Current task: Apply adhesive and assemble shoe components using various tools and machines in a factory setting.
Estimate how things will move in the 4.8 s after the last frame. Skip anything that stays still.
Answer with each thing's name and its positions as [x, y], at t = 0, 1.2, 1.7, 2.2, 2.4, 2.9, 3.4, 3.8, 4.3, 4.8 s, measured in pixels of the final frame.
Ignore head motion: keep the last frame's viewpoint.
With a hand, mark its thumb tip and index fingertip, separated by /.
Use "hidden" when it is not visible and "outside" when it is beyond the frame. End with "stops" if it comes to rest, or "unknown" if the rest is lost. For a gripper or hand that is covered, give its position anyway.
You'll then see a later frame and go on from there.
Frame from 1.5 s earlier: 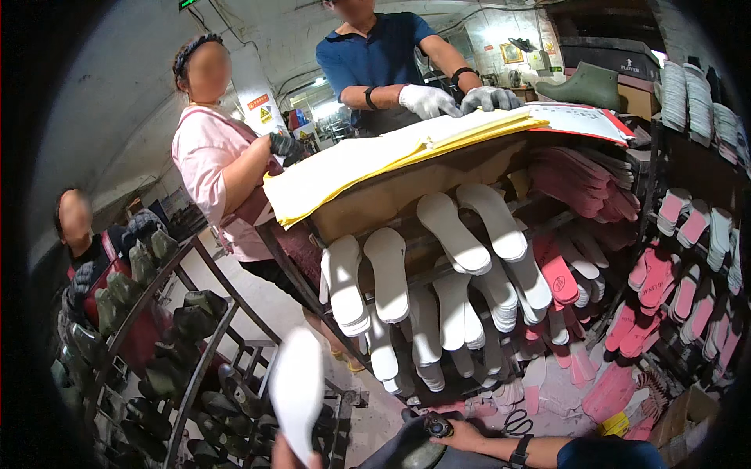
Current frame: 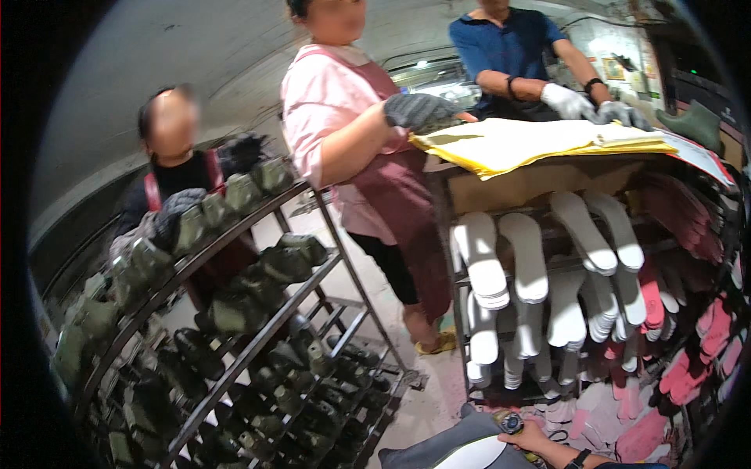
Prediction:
yellow pneumatic staple gun: [509, 422] [505, 425] [506, 426] [513, 421] [508, 423] [507, 423] [506, 430] [519, 418] [511, 427] [534, 426]
green shoe last: hidden hidden hidden hidden hidden hidden hidden outside [468, 442] outside
right hand: [499, 438]/[506, 434] [495, 440]/[505, 439] [494, 441]/[503, 436] [505, 437]/[511, 434] [501, 440]/[508, 433] [496, 439]/[504, 432] [496, 442]/[506, 427] [508, 436]/[511, 431] [500, 441]/[507, 434] [525, 443]/[529, 428]

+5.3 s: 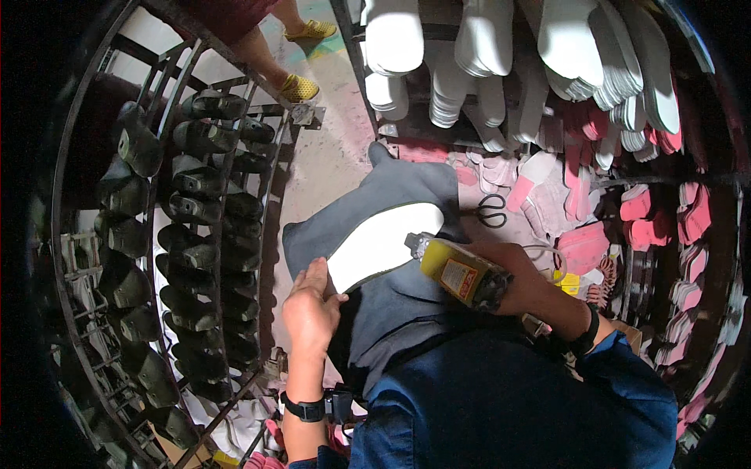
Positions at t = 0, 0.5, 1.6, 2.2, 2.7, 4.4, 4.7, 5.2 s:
yellow pneumatic staple gun: [460, 273] [431, 281] [409, 255] [428, 234] [405, 237] [466, 196] [438, 183] [433, 180]
green shoe last: [378, 273] [375, 279] [146, 82] stops
green shoe last: hidden hidden [127, 458] [127, 458] [127, 458] [409, 255] [416, 227] [384, 258]
left hand: [338, 298]/[320, 261] [344, 301]/[323, 267] [188, 107]/[204, 104] [208, 163]/[210, 155] outside [262, 311]/[242, 293] [306, 285]/[287, 269] unknown
right hand: [461, 299]/[450, 254] [443, 302]/[431, 263] [355, 228]/[339, 192] [473, 254]/[469, 224] [425, 251]/[404, 215] [448, 217]/[452, 200] [421, 205]/[434, 169] [416, 207]/[427, 185]

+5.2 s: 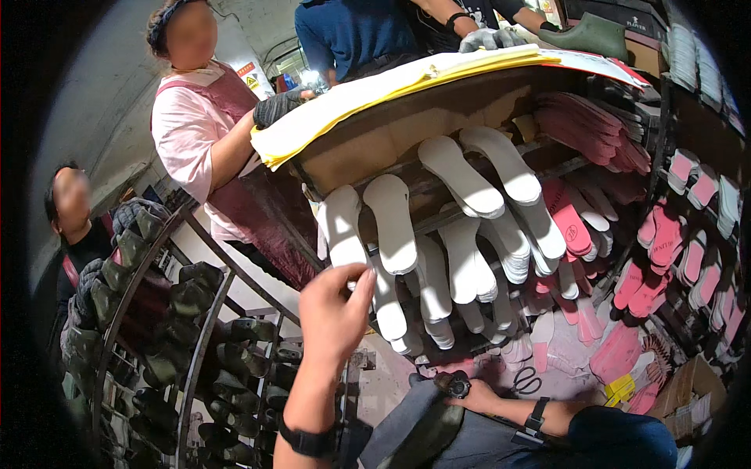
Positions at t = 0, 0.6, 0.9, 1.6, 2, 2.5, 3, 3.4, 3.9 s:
thin stack of white insoles: [393, 223] [393, 223] [387, 214] [370, 192] [390, 281] [340, 370] [322, 430] stops
left hand: [369, 277]/[362, 269] [406, 237]/[377, 233] [405, 237]/[379, 234] [396, 225]/[365, 210] [433, 375]/[413, 331] [386, 444]/[382, 410] outside/[353, 447] stops
right hand: [446, 403]/[452, 388] [444, 409]/[446, 394] [444, 408]/[444, 393] [445, 405]/[445, 391] [442, 408]/[451, 392] [452, 403]/[461, 390] [457, 398]/[463, 377] stops

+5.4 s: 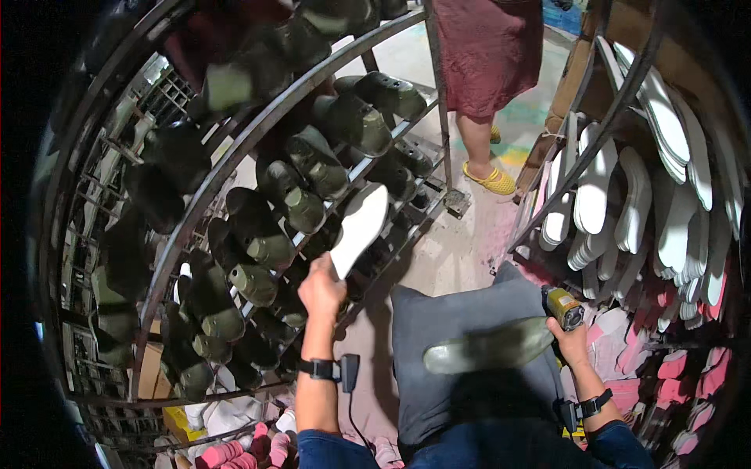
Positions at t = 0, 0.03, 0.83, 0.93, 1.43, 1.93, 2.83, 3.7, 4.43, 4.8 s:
yellow pneumatic staple gun: [564, 308] [566, 309] [549, 310] [544, 309] [528, 300] [520, 296] [554, 313] [554, 314] [550, 312] [546, 308]
thin stack of white insoles: [359, 230] [356, 225] hidden hidden hidden hidden hidden [341, 224] stops
white insole: [693, 147] [693, 147] [693, 147] [693, 147] [693, 147] [693, 147] [693, 147] [693, 147] [694, 124] [701, 121]
left hand: [341, 279]/[332, 257] [334, 273]/[327, 253] [636, 197]/[630, 190] [695, 200]/[688, 183] [697, 195]/[669, 171] [695, 190]/[666, 165] [702, 189]/[675, 173] [690, 186]/[673, 147] [698, 165]/[678, 133] [703, 163]/[680, 134]
right hand: [550, 322]/[560, 310] [550, 322]/[560, 310] [532, 322]/[540, 312] [527, 322]/[536, 311] [515, 312]/[529, 295] [515, 308]/[520, 293] [539, 327]/[541, 314] [541, 329]/[543, 319] [534, 327]/[541, 320] [530, 324]/[536, 319]

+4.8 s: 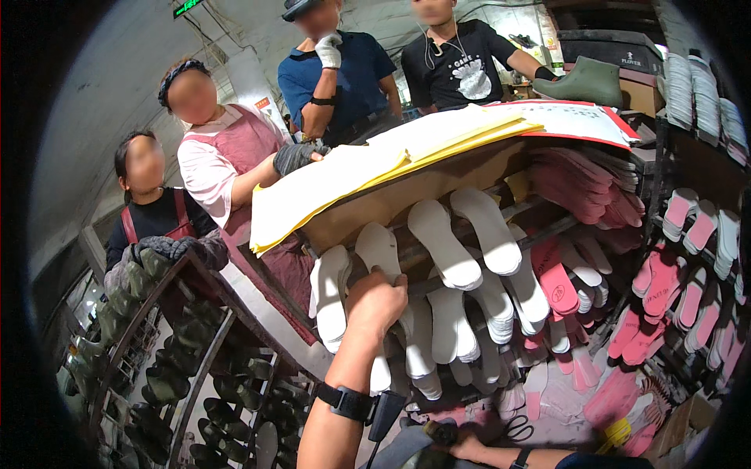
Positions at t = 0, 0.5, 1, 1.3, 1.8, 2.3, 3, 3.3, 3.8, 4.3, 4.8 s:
yellow pneumatic staple gun: [441, 431] [440, 436] [439, 440] [446, 427] [447, 437] [455, 432] outside outside [486, 427] [464, 432] [468, 430]
green shoe last: [429, 460] [429, 460] [429, 460] outside outside outside outside outside outside hidden hidden
white insole: [380, 256] [371, 249] outside outside outside outside outside outside [364, 459] hidden hidden
left hand: [401, 281]/[378, 281] [399, 299]/[366, 269] [417, 468]/[407, 458] outside outside outside outside outside outside unknown
right hand: [432, 450]/[445, 442] [431, 451]/[447, 442] [429, 456]/[440, 444] [438, 442]/[443, 428] [441, 455]/[449, 446] [445, 452]/[454, 446] outside outside/[455, 468] [486, 450]/[491, 422] [470, 448]/[468, 429] [475, 448]/[470, 428]

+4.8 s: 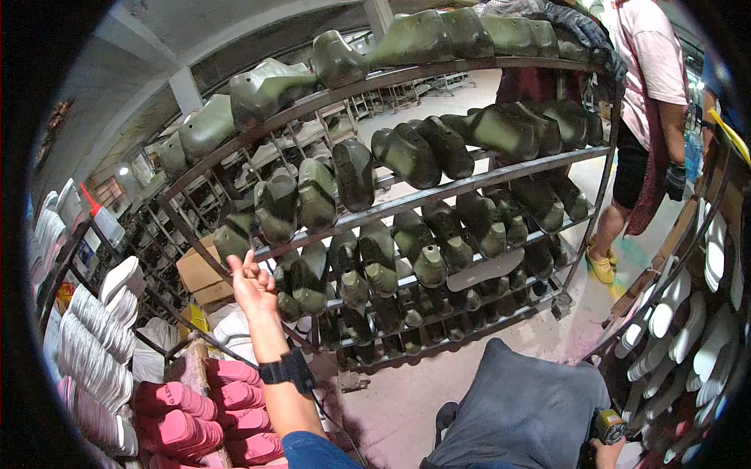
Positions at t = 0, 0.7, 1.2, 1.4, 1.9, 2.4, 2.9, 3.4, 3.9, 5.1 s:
yellow pneumatic staple gun: [609, 426] [603, 429] [607, 425] [602, 409] [601, 406] [599, 406] [601, 404] [597, 408] [612, 406] [613, 403]
green shoe last: [276, 206] [275, 257] [558, 417] [542, 409] [551, 403] stops
white insole: [713, 244] [713, 244] [713, 244] [713, 244] [713, 244] [715, 236] [717, 233] [721, 209] [535, 345] [376, 308]
left hand: [228, 256]/[251, 246] [322, 294]/[317, 284] [514, 408]/[515, 395] [504, 389]/[500, 390] [714, 265]/[698, 242] [712, 258]/[694, 244] [712, 259]/[694, 245] [704, 251]/[699, 216] [504, 395]/[488, 370] [352, 329]/[339, 313]
right hand: [592, 442]/[610, 427] [589, 439]/[597, 431] [593, 427]/[593, 427] [590, 412]/[595, 414] [588, 409]/[593, 410] [589, 408]/[592, 411] [590, 406]/[593, 409] [585, 410]/[589, 413] [598, 412]/[605, 410] [600, 408]/[610, 401]

